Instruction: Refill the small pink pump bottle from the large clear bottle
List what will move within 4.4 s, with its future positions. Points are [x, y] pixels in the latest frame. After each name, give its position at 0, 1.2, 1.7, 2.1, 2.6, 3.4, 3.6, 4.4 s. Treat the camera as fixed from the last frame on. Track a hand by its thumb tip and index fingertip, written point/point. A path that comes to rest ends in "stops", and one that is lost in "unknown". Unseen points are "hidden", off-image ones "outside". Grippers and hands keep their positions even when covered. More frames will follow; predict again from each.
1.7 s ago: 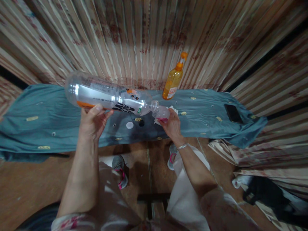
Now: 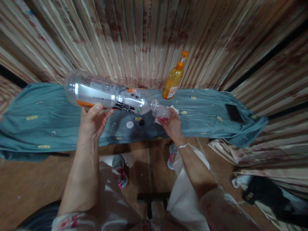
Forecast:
left hand: [105, 106]/[96, 97] [105, 106]/[96, 97] [104, 105]/[94, 91] stops

